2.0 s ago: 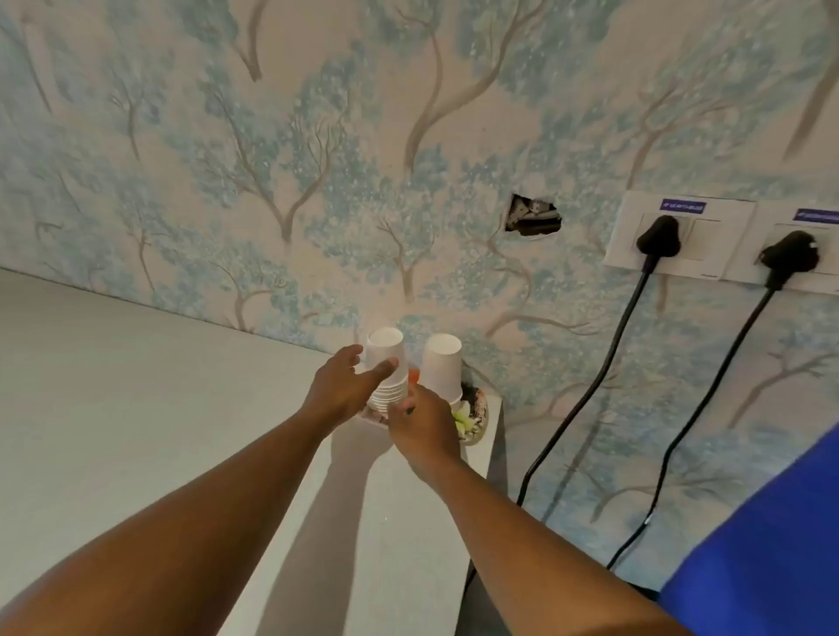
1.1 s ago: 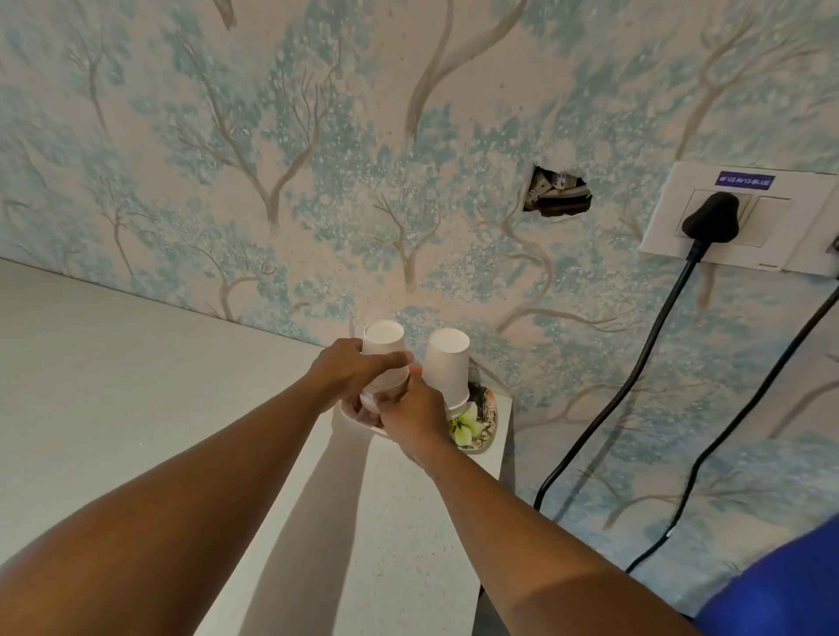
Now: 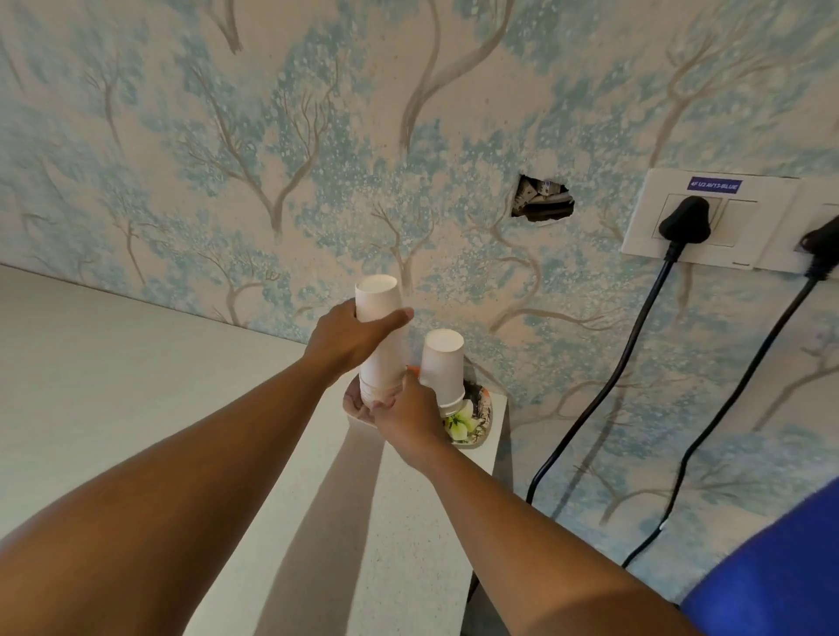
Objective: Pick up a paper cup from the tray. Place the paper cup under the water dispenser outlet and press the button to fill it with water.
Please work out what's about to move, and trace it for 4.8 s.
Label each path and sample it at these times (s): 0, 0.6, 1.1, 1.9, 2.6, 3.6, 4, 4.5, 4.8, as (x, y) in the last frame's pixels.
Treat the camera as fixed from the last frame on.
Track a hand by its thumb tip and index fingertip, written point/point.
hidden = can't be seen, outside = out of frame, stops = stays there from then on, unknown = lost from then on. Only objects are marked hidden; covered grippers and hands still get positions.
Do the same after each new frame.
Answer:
white paper cup: (379, 307) (360, 353) (396, 512) outside outside outside outside outside outside
left hand: (409, 309)/(382, 310) (395, 357)/(359, 343) (445, 542)/(404, 460) outside outside outside outside outside outside
right hand: (374, 403)/(395, 374) (408, 413)/(412, 384) (400, 494)/(412, 463) outside outside outside outside outside outside

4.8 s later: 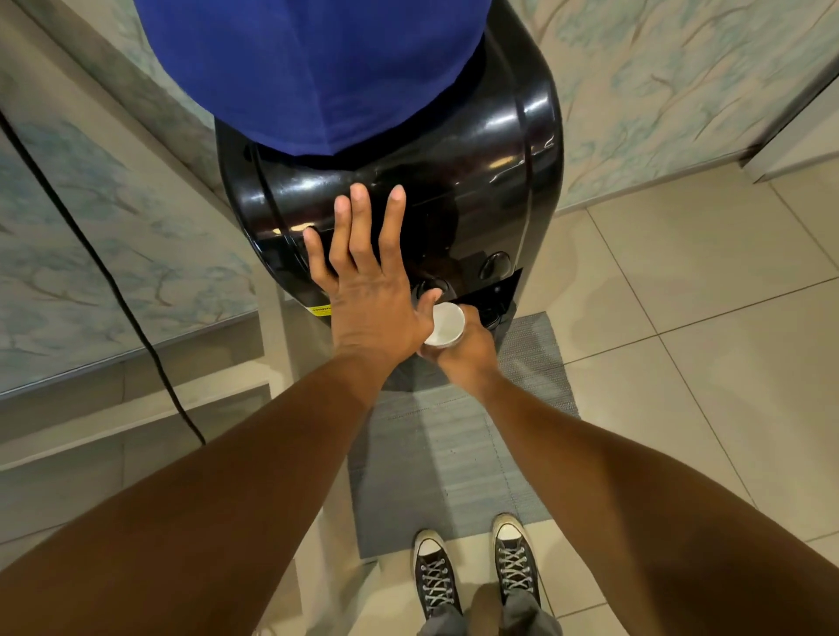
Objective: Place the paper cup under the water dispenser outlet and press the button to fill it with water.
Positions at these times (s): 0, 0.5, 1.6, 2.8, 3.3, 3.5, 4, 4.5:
right hand: (416, 349)/(446, 309) (418, 331)/(442, 303) (413, 334)/(444, 290) (417, 332)/(440, 303) (416, 337)/(445, 306) (418, 337)/(449, 305) (417, 335)/(442, 307) (423, 358)/(448, 315)

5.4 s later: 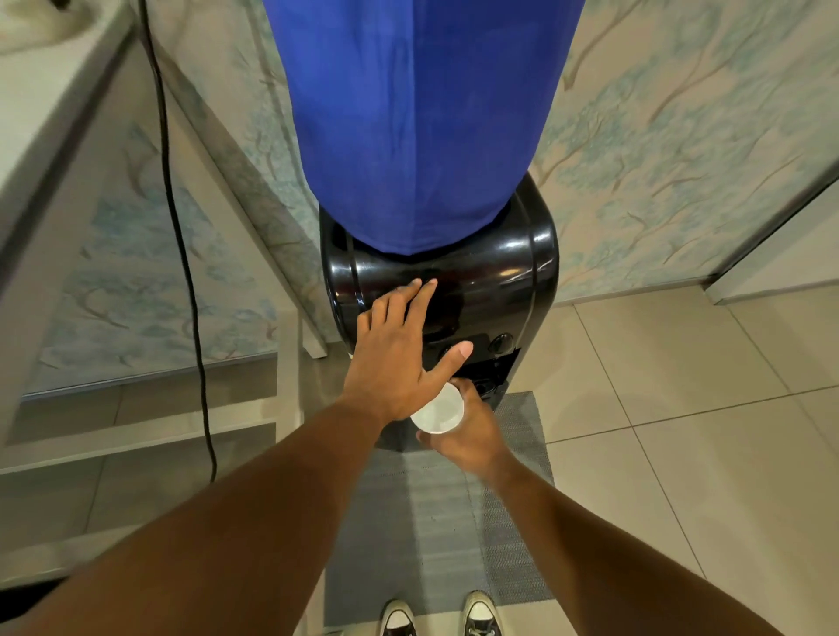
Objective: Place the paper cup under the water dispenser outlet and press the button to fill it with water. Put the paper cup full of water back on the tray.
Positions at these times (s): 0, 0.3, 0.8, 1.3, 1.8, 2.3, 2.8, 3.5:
white paper cup: (438, 409) (425, 385) (383, 322) (253, 228) outside outside outside outside
left hand: (465, 339)/(429, 279) (453, 387)/(402, 309) (416, 353)/(377, 283) (281, 256)/(242, 188) outside outside outside outside
right hand: (411, 436)/(441, 384) (397, 416)/(428, 358) (355, 360)/(387, 290) (212, 284)/(259, 194) outside outside outside outside

